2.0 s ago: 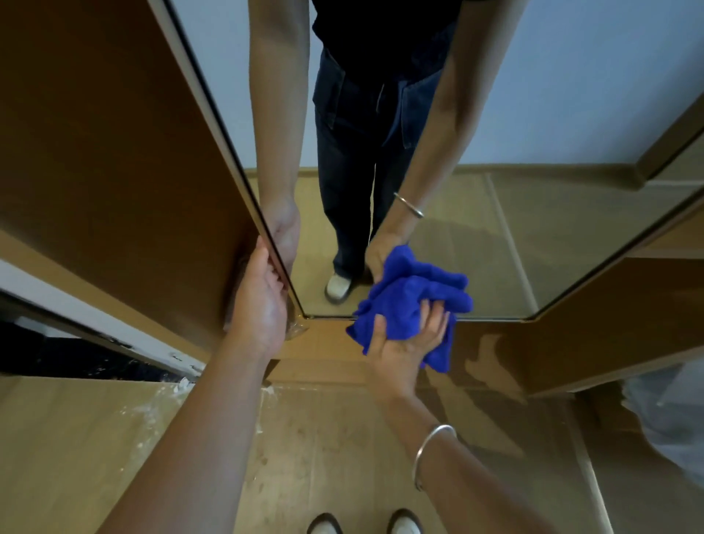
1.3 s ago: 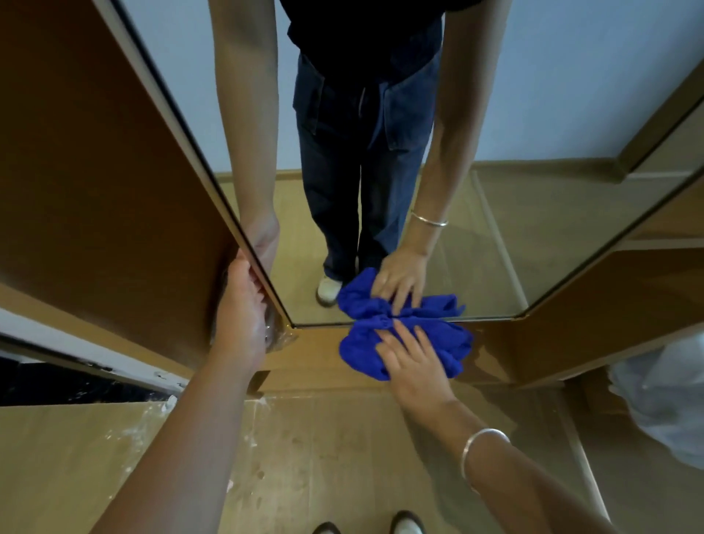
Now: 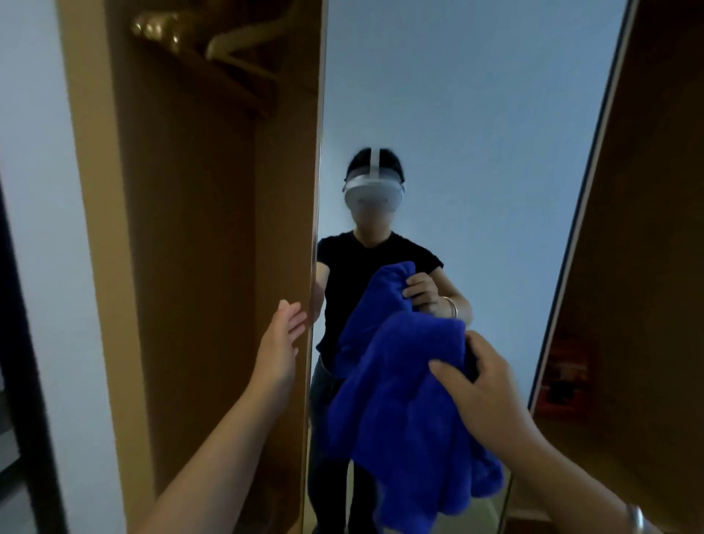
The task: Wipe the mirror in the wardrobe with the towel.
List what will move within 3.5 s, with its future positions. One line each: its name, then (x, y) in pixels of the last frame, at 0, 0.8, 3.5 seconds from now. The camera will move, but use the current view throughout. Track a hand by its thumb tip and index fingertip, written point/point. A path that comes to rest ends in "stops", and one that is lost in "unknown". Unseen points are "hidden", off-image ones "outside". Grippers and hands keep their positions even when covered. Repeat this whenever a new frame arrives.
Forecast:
blue towel: (409, 413) outside (561, 146)
full-length framed mirror: (445, 275) (454, 234) (430, 214)
left hand: (283, 297)/(302, 298) (314, 25)/(302, 28) (339, 101)/(332, 109)
right hand: (428, 358)/(433, 352) outside (606, 51)/(650, 55)

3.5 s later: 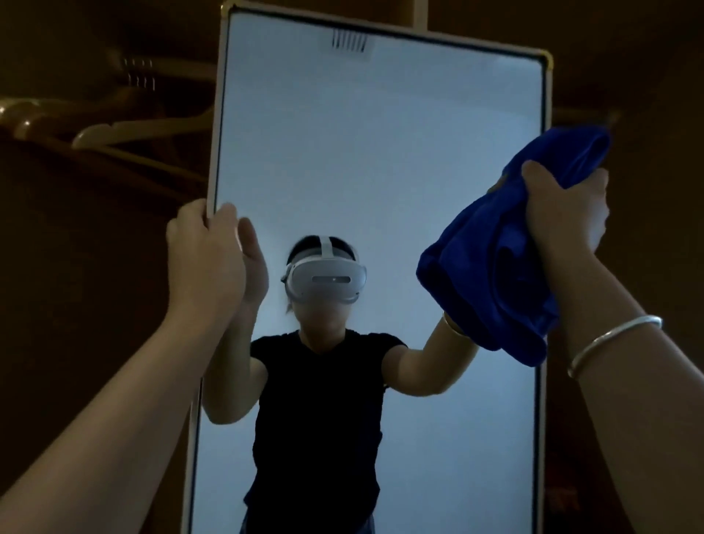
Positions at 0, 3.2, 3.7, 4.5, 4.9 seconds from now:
blue towel: (506, 253) hidden outside outside outside
full-length framed mirror: (374, 319) (394, 248) stops
left hand: (233, 204)/(228, 213) outside outside outside outside

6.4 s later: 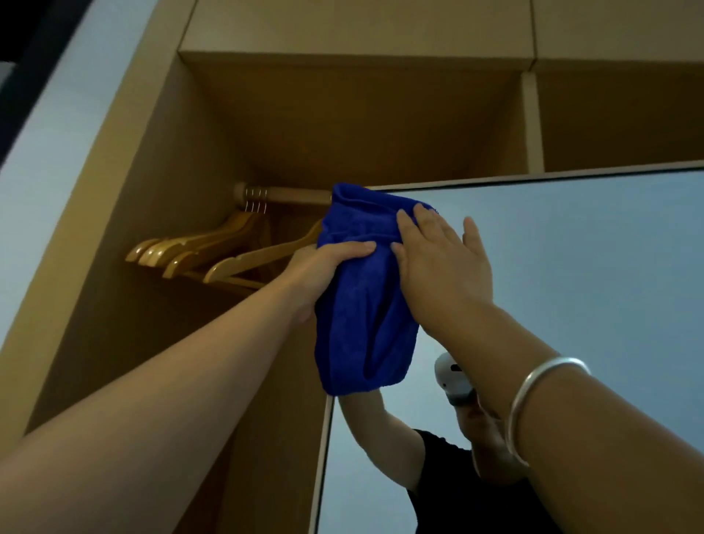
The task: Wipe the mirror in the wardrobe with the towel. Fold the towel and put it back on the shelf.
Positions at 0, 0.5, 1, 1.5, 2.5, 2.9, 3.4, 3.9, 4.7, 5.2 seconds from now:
blue towel: (365, 292) (375, 268) (371, 228) (425, 217) (529, 381) outside outside hidden hidden hidden
left hand: (380, 245)/(364, 250) (387, 217)/(387, 225) (406, 185)/(377, 187) (487, 175)/(449, 181) (640, 360)/(603, 343) outside outside unknown
right hand: (397, 238)/(402, 200) (420, 220)/(415, 205) (423, 206)/(427, 195) (489, 183)/(504, 189) (589, 456)/(622, 379) outside unknown

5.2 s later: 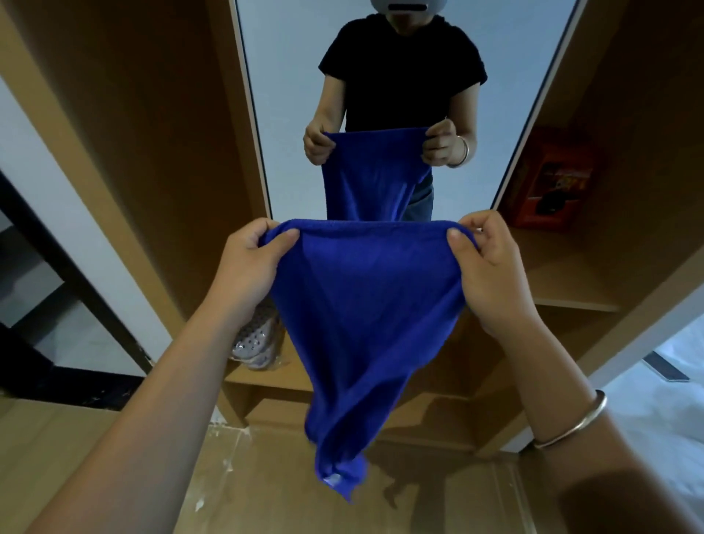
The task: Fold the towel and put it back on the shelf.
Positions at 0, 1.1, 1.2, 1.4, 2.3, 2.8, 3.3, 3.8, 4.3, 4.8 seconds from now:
blue towel: (361, 319) (377, 264) (379, 255) (364, 274) (341, 352) (352, 398) (357, 326) (345, 323) (353, 319) (351, 308)
left hand: (296, 224)/(297, 237) (429, 159)/(430, 163) (424, 143)/(425, 147) (353, 168)/(360, 176) (334, 273)/(351, 289) (280, 282)/(285, 304) (271, 304)/(269, 265) (218, 213)/(222, 232) (236, 247)/(240, 221) (230, 217)/(228, 221)
right hand: (449, 224)/(451, 230) (332, 354)/(341, 316) (330, 317)/(339, 296) (338, 301)/(338, 284) (364, 338)/(351, 338) (397, 292)/(397, 327) (454, 268)/(460, 280) (510, 242)/(493, 236) (477, 254)/(481, 236) (490, 235)/(495, 254)

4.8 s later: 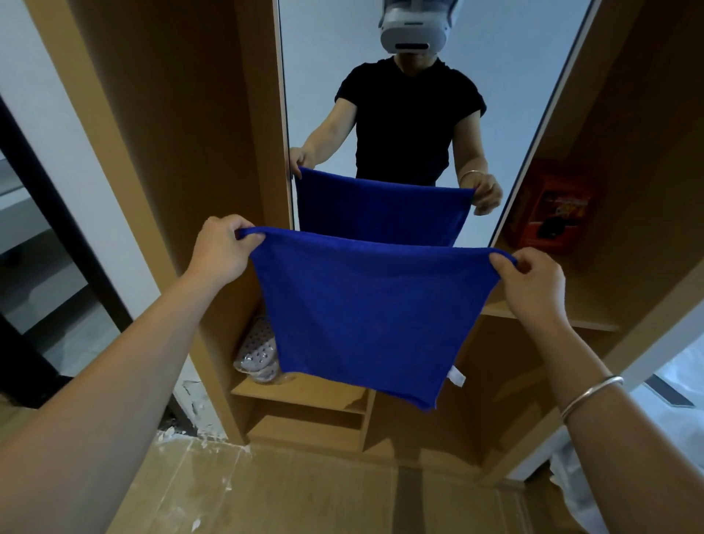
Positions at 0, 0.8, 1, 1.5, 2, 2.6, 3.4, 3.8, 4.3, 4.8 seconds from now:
blue towel: (368, 314) (357, 362) (359, 362) (365, 318) (346, 339) (365, 339) (405, 341) (405, 347) (371, 364) (378, 341)
left hand: (262, 228)/(260, 231) (355, 242)/(351, 252) (372, 248)/(371, 248) (344, 243)/(360, 229) (315, 237)/(326, 242) (391, 273)/(391, 267) (315, 269)/(338, 308) (367, 322)/(326, 292) (347, 351)/(365, 307) (358, 323)/(359, 307)
right hand: (496, 250)/(501, 268) (395, 253)/(397, 270) (383, 251)/(363, 266) (413, 267)/(427, 254) (407, 269)/(397, 278) (428, 219)/(435, 203) (405, 278)/(387, 289) (428, 275)/(404, 284) (400, 332)/(412, 303) (430, 312)/(433, 301)

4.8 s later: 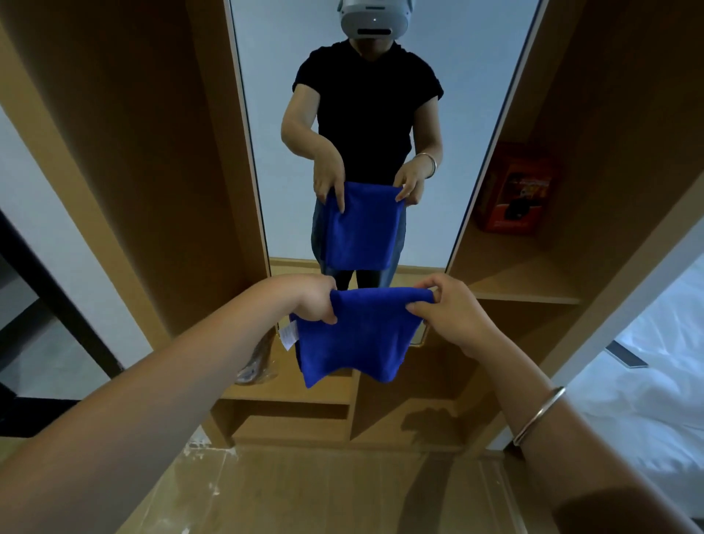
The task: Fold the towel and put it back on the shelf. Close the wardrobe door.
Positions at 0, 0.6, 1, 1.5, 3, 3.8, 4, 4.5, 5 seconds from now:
blue towel: (357, 333) (457, 313) (546, 293) (530, 288) (533, 269) stops
full-length framed mirror: (372, 132) (372, 132) (372, 132) (372, 132) (449, 111) (453, 58) (452, 4) (394, 9) outside
left hand: (336, 316)/(336, 300) (434, 291)/(427, 282) (535, 264)/(522, 250) (528, 250)/(504, 243) (503, 237)/(497, 233) (468, 162)/(449, 114) (444, 136)/(413, 75) (377, 135)/(343, 57) (371, 110)/(345, 50)
right hand: (407, 299)/(409, 289) (520, 274)/(520, 264) (610, 252)/(605, 245) (578, 249)/(571, 236) (492, 121)/(482, 107) (444, 167)/(425, 166) (415, 180)/(400, 182) (365, 185)/(358, 185) (360, 158)/(354, 160)

